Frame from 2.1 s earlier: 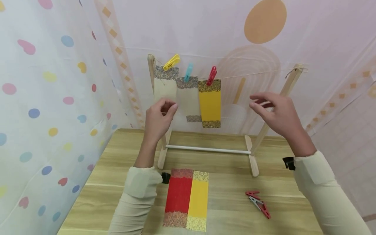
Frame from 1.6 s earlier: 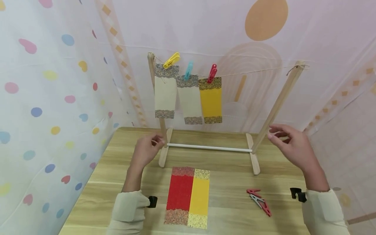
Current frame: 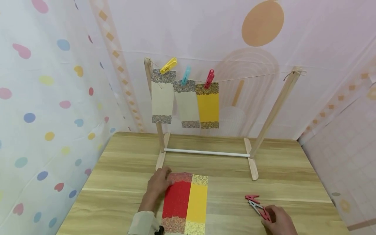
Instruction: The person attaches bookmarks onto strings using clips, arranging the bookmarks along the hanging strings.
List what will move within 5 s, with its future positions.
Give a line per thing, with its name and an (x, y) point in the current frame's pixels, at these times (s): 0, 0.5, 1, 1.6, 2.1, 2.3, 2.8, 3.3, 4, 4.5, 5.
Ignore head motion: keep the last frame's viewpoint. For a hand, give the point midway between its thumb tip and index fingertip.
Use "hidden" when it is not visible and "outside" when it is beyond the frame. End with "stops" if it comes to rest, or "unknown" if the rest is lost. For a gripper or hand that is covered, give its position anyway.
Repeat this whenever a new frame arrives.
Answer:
red bookmark with patterned ends: (177, 201) (178, 202) (171, 201) (163, 195) (171, 179) (175, 174) (187, 160) (197, 152) (214, 133) (222, 122) (225, 114)
red plastic clip: (266, 215) (269, 210) (269, 210) (268, 207) (271, 198) (272, 191) (288, 163) (291, 140) (284, 104) (272, 83) (253, 75)
left hand: (164, 176) (163, 178) (155, 175) (151, 168) (156, 153) (161, 149) (172, 136) (182, 126) (198, 110) (204, 100) (207, 93)
right hand: (254, 214) (259, 211) (259, 206) (259, 204) (260, 195) (261, 188) (278, 160) (281, 140) (277, 105) (264, 82) (247, 73)

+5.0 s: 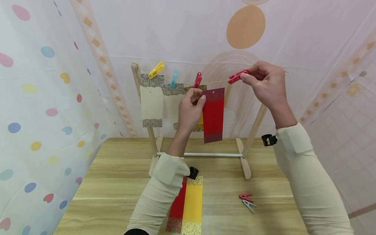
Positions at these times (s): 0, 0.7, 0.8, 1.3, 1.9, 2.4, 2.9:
red bookmark with patterned ends: (213, 116) (213, 111) (213, 111) (215, 111) (214, 111) (214, 106) (213, 110)
red plastic clip: (238, 76) (220, 78) (220, 78) (220, 81) stops
left hand: (196, 95) (195, 91) (194, 91) (197, 89) (197, 91) (194, 94) (185, 101)
right hand: (233, 75) (213, 75) (213, 76) (213, 78) (211, 80) (213, 79) (222, 86)

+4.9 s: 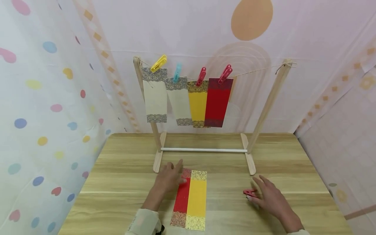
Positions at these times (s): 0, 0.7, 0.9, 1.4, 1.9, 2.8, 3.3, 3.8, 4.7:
red bookmark with patterned ends: (182, 198) (179, 195) (178, 195) (177, 194) (177, 195) (175, 191) (170, 190) (172, 177) (201, 153)
gray plastic clip: (250, 198) (250, 198) (252, 199) (251, 198) (253, 196) (252, 192) (252, 186) (254, 178) (260, 155)
left hand: (176, 169) (169, 182) (169, 182) (168, 183) (168, 182) (164, 180) (160, 173) (161, 163) (185, 142)
right hand: (240, 187) (244, 192) (246, 193) (246, 192) (247, 192) (245, 190) (246, 183) (249, 174) (256, 153)

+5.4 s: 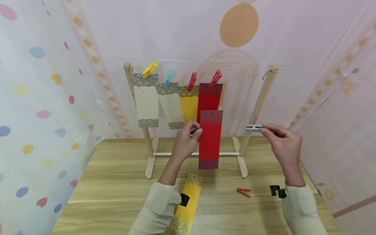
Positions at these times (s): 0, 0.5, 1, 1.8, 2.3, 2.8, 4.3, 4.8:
red bookmark with patterned ends: (210, 140) (217, 130) (223, 121) (228, 112) (228, 111) (228, 110) (232, 106) (232, 106)
gray plastic clip: (254, 128) (253, 106) (245, 89) (238, 76) (236, 78) stops
left hand: (193, 129) (200, 119) (205, 111) (211, 101) (211, 100) (211, 100) (199, 113) (182, 135)
right hand: (253, 127) (252, 105) (244, 86) (235, 69) (231, 72) (229, 74) (241, 83) (245, 123)

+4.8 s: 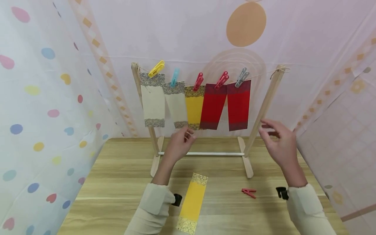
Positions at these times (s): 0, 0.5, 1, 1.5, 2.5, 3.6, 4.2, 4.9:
yellow bookmark with patterned ends: (193, 202) (193, 202) (193, 202) (190, 202) (186, 200) (201, 185) (218, 168) (233, 144)
red plastic clip: (248, 193) (248, 193) (248, 193) (249, 194) (252, 191) (265, 178) (272, 160) (281, 122)
left hand: (187, 135) (180, 168) (183, 188) (181, 191) (176, 188) (188, 170) (202, 155) (215, 133)
right hand: (251, 124) (244, 164) (239, 190) (240, 191) (245, 191) (260, 177) (267, 158) (275, 123)

